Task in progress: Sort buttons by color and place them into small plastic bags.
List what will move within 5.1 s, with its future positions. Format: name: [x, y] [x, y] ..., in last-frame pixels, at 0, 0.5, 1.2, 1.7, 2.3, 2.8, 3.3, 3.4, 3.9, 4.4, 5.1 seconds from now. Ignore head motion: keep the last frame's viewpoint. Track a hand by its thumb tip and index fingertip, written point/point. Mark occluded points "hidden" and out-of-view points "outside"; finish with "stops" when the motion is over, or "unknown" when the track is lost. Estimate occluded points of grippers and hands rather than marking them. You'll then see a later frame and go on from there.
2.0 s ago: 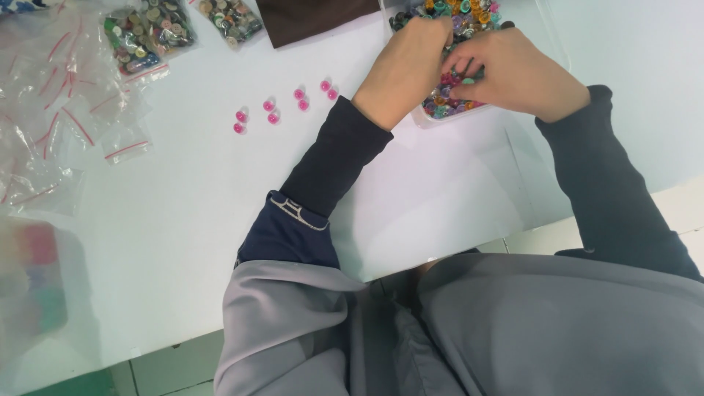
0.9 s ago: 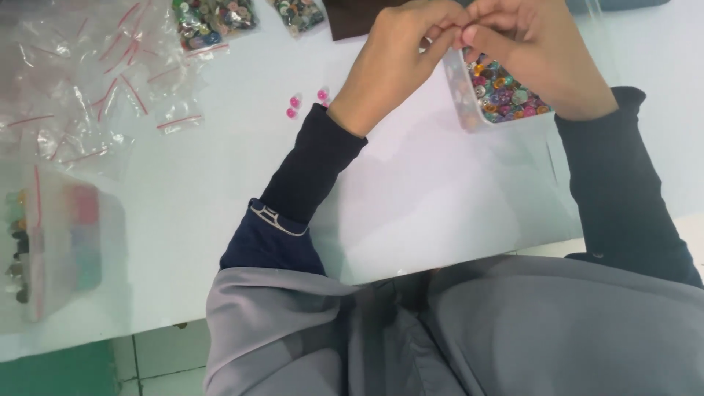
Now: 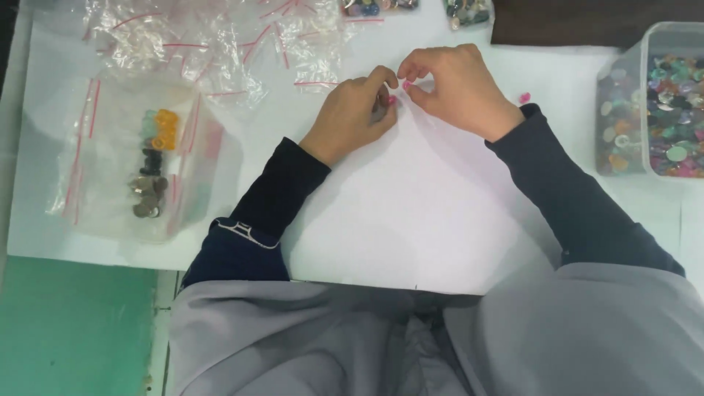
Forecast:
small clear zip bag: hidden hidden hidden hidden hidden hidden hidden hidden [308, 62] [323, 82] [372, 122]
pink button: [407, 85] [401, 96] [396, 91] [392, 91] [393, 89] [390, 93] [385, 94] [385, 94] hidden hidden hidden
pair of pink buttons: [465, 98] [465, 98] [465, 98] [465, 98] [465, 98] [465, 99] [441, 103] [436, 104] [436, 104] hidden hidden
left hand: [391, 106]/[392, 88] [393, 110]/[399, 89] [400, 94]/[404, 86] [397, 95]/[398, 88] [403, 105]/[399, 77] [398, 102]/[404, 89] [375, 98]/[369, 86] [347, 100]/[344, 92] [294, 99]/[305, 103] [320, 79]/[314, 84] [361, 98]/[359, 101]
right hand: [407, 85]/[404, 81] [417, 89]/[405, 72] [432, 105]/[427, 108] [427, 110]/[422, 111] [477, 86]/[462, 78] [465, 108]/[455, 99] [403, 87]/[403, 72] [373, 95]/[366, 78] [331, 87]/[329, 97] [340, 71]/[333, 76] [372, 85]/[363, 85]

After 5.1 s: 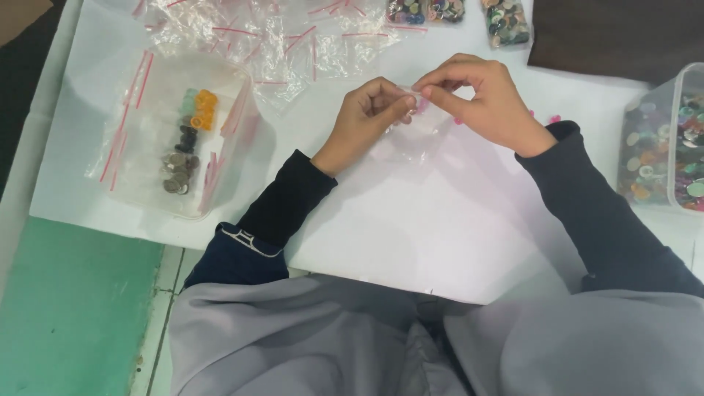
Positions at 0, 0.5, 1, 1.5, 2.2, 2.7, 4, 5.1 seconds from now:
small clear zip bag: [418, 126] [422, 128] [416, 129] [421, 123] [398, 122] [392, 126] [382, 108] [403, 105]
pink button: hidden hidden hidden hidden hidden hidden [431, 89] [403, 135]
pink button: hidden hidden hidden hidden hidden hidden [439, 88] [411, 136]
left hand: [411, 103]/[407, 105] [415, 112]/[413, 108] [413, 116]/[408, 112] [413, 104]/[407, 112] [412, 107]/[388, 111] [402, 91]/[401, 103] [373, 64]/[410, 72] [392, 66]/[433, 71]
right hand: [424, 91]/[415, 90] [431, 100]/[426, 89] [430, 99]/[424, 104] [433, 96]/[436, 91] [417, 121]/[419, 112] [419, 106]/[413, 102] [435, 94]/[428, 87] [463, 115]/[456, 114]

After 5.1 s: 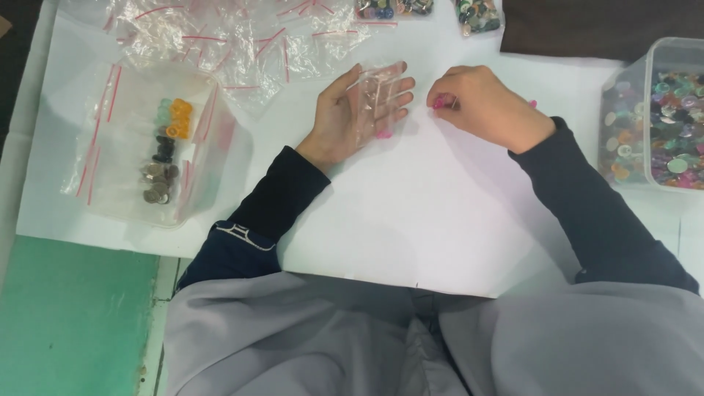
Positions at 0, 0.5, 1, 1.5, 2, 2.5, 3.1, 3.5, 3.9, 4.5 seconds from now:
small clear zip bag: [376, 103] [405, 87] [406, 90] [411, 98] [430, 120] [428, 117] [417, 109] [440, 121] [433, 117] [426, 108]
pink button: [380, 134] [404, 120] [405, 123] [407, 131] [418, 152] hidden hidden hidden hidden hidden
pink button: [387, 134] [411, 118] [413, 121] [416, 129] [426, 153] hidden hidden hidden hidden hidden
pink button: [438, 105] [445, 149] [431, 161] [435, 153] [452, 90] hidden hidden hidden hidden hidden
pink button: [445, 99] [459, 101] [438, 161] [440, 155] [456, 84] hidden hidden hidden hidden hidden
pair of pink buttons: hidden hidden [472, 105] [472, 105] [472, 105] [472, 105] [470, 104] [471, 72] [462, 72] hidden
left hand: [360, 66]/[405, 67] [392, 48]/[433, 55] [393, 51]/[433, 59] [401, 60]/[440, 68] [435, 88]/[467, 100] [428, 78]/[464, 96] [413, 68]/[450, 84] [439, 83]/[473, 106] [436, 77]/[471, 94] [417, 68]/[460, 77]
right hand: [439, 109]/[433, 109] [460, 108]/[452, 107] [428, 168]/[430, 165] [437, 157]/[442, 164] [450, 98]/[444, 87] [475, 63]/[451, 62] [471, 111]/[467, 106] [461, 81]/[457, 76] [463, 81]/[453, 60] [498, 84]/[496, 72]

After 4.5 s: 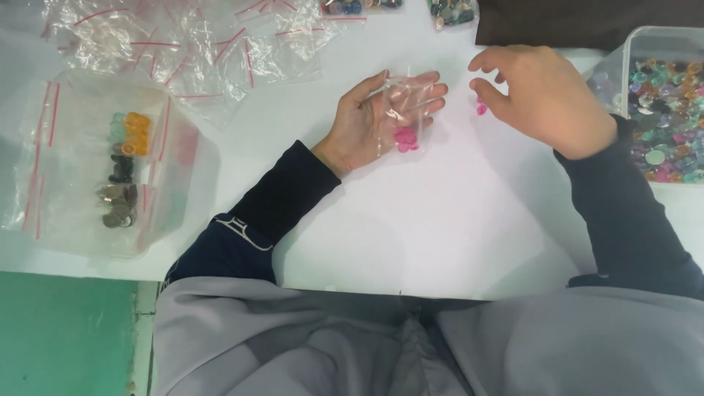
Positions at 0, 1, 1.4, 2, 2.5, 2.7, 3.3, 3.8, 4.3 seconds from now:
small clear zip bag: [403, 113] [406, 118] [416, 125] [415, 132] [403, 111] [403, 112] [412, 123] [402, 103] [431, 80]
pair of pink buttons: [481, 106] [475, 84] [455, 72] [432, 104] hidden hidden hidden hidden hidden
pair of pink buttons: hidden hidden hidden hidden hidden [505, 103] [421, 90] hidden hidden
left hand: [390, 72]/[436, 78] [390, 79]/[438, 83] [404, 89]/[446, 94] [414, 94]/[453, 94] [389, 69]/[430, 71] [388, 70]/[430, 73] [406, 82]/[440, 92] [375, 69]/[419, 65] [413, 91]/[418, 82]
right hand: [477, 84]/[475, 70] [474, 89]/[469, 83] [448, 85]/[452, 65] [433, 110]/[423, 105] [499, 98]/[511, 62] [506, 101]/[500, 98] [423, 91]/[418, 87] [426, 73]/[428, 44] [431, 84]/[436, 85]

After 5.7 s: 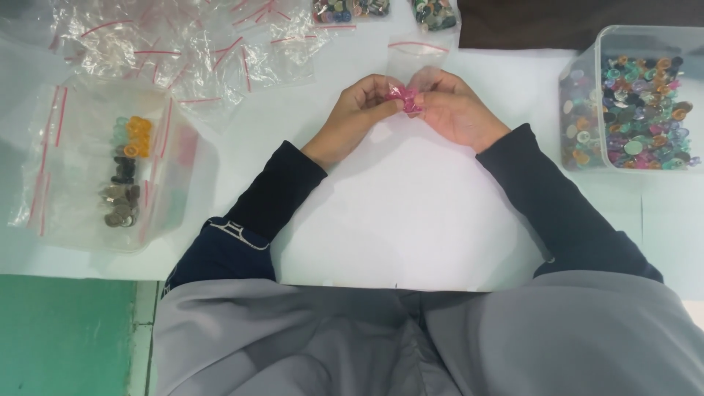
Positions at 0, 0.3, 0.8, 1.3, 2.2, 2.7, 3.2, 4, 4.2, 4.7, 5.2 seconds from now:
right hand: [415, 100]/[414, 94] [412, 97]/[415, 93] [411, 101]/[413, 96] [410, 101]/[414, 96] [414, 96]/[418, 86] [414, 96]/[419, 88] [410, 101]/[413, 95] [419, 93]/[414, 86] [413, 101]/[409, 87] [413, 99]/[401, 84] [414, 95]/[411, 93]

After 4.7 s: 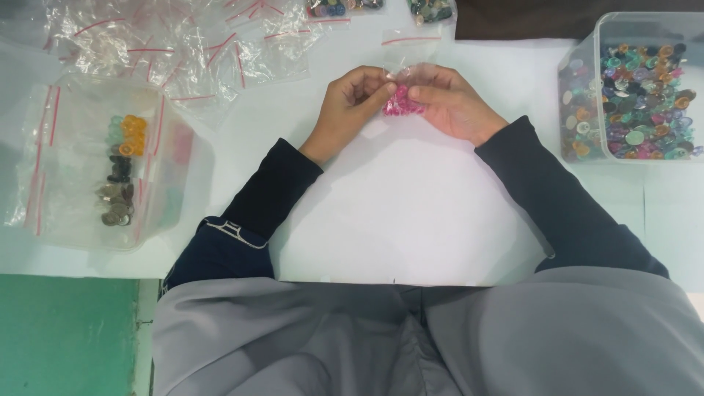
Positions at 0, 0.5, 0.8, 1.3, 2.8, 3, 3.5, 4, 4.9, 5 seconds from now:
left hand: [393, 90]/[394, 82] [404, 103]/[396, 88] [395, 97]/[389, 97] [402, 111]/[395, 97] [409, 109]/[397, 103] [399, 105]/[394, 102] [400, 106]/[395, 94] [404, 97]/[398, 85] [387, 100]/[385, 106] [389, 97]/[384, 105]
right hand: [409, 93]/[397, 78] [409, 89]/[406, 88] [408, 91]/[400, 86] [405, 95]/[403, 91] [409, 90]/[406, 80] [407, 93]/[400, 90] [406, 92]/[405, 91] [411, 88]/[412, 89] [403, 90]/[403, 94] [404, 91]/[404, 94]

